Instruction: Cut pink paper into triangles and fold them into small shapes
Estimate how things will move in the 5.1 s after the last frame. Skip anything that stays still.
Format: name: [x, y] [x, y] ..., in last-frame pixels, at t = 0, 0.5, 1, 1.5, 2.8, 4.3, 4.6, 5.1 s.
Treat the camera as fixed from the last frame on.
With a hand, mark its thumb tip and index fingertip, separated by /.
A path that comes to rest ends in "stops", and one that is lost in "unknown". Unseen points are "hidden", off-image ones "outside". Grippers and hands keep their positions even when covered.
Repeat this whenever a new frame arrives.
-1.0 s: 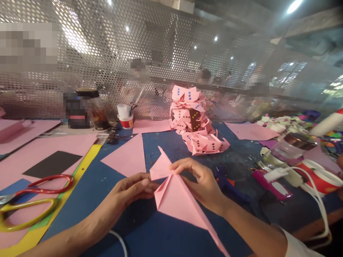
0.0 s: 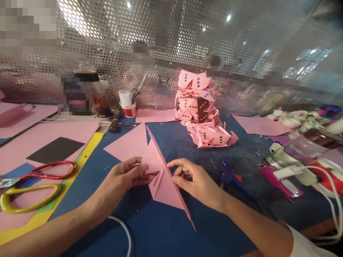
folded pink paper piece: [162, 177] [164, 177] [167, 182] [170, 191] [165, 182] [158, 169] stops
left hand: [150, 165]/[148, 165] [151, 177]/[155, 161] [153, 186]/[166, 176] [159, 196]/[172, 182] [156, 190]/[168, 177] [157, 196]/[166, 191] stops
right hand: [174, 179]/[168, 168] [174, 177]/[171, 176] [175, 176]/[171, 176] [175, 180]/[170, 180] [177, 182]/[169, 182] [178, 193]/[174, 191] [179, 193]/[176, 194] [176, 188]/[176, 191]

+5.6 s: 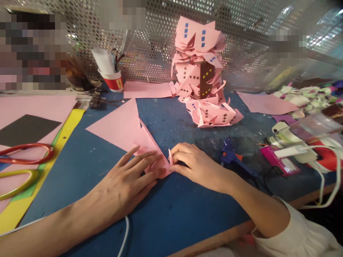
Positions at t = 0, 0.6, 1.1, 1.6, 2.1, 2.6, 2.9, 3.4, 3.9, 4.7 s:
right hand: [169, 167]/[173, 168] [168, 167]/[172, 166] [168, 166]/[173, 166] [167, 167]/[172, 166] [175, 174]/[174, 172] [173, 169]/[171, 169] [174, 169]/[173, 169] [174, 168]/[174, 170] stops

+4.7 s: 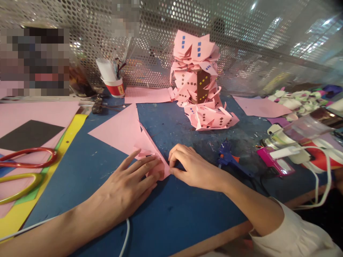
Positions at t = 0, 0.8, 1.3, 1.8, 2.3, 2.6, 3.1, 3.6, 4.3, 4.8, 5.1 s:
left hand: [154, 179]/[161, 177] [153, 180]/[164, 174] [155, 181]/[165, 175] [154, 181]/[167, 169] [153, 181]/[168, 167] [153, 181]/[168, 168] [153, 180]/[168, 167] [153, 181]/[167, 169] stops
right hand: [174, 168]/[173, 169] [174, 169]/[173, 168] [174, 167]/[173, 169] [172, 167]/[171, 166] [170, 171]/[170, 166] [169, 173]/[170, 167] [168, 173]/[170, 167] [175, 167]/[169, 167] [178, 167]/[169, 168] [173, 170]/[169, 167] [167, 178]/[169, 168]

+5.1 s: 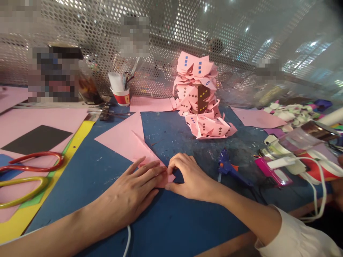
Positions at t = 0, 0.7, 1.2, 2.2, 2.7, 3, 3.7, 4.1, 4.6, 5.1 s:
right hand: [168, 185]/[171, 175] [179, 175]/[170, 175] [181, 175]/[170, 175] [176, 175]/[170, 176] [169, 184]/[171, 177] [176, 177]/[170, 175] [176, 174]/[171, 175] [174, 170]/[169, 171] stops

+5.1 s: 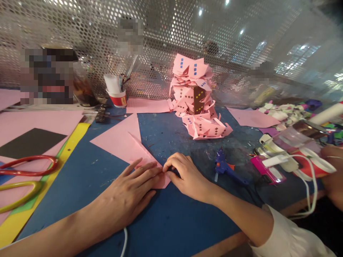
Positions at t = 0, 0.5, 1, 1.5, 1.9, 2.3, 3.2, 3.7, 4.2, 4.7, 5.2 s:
folded pink paper piece: [150, 161] [150, 161] [150, 160] [151, 161] [151, 161] [153, 170] [152, 172] [154, 171] [162, 166] [161, 161] [162, 162]
left hand: [153, 188]/[166, 177] [153, 188]/[167, 176] [153, 188]/[168, 177] [152, 188]/[167, 178] [152, 188]/[167, 176] [148, 176]/[157, 160] [137, 163]/[143, 161] [139, 164]/[140, 164] [144, 165]/[143, 166] [149, 168]/[147, 171] [158, 177]/[156, 174]
right hand: [170, 172]/[165, 172] [171, 177]/[165, 172] [170, 180]/[165, 173] [179, 173]/[165, 173] [170, 174]/[168, 173] [169, 176]/[168, 176] [172, 170]/[171, 172] [175, 165]/[175, 168] [183, 150]/[182, 153] [190, 149]/[189, 141] [158, 194]/[156, 184]

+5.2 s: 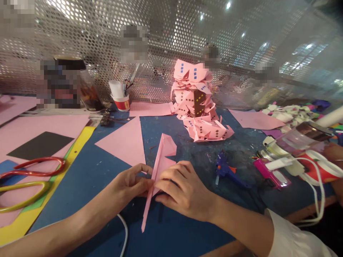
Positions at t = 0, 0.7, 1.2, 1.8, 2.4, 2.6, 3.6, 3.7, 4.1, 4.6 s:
left hand: [158, 179]/[156, 176] [157, 185]/[159, 174] [152, 189]/[160, 189] [153, 191]/[159, 190] [154, 189]/[159, 189] [154, 187]/[158, 189] [155, 185]/[157, 185] stops
right hand: [158, 196]/[157, 186] [162, 191]/[160, 186] [161, 195]/[163, 190] [159, 196]/[160, 189] [159, 192]/[159, 189] [158, 192]/[158, 189] [158, 185]/[163, 188] stops

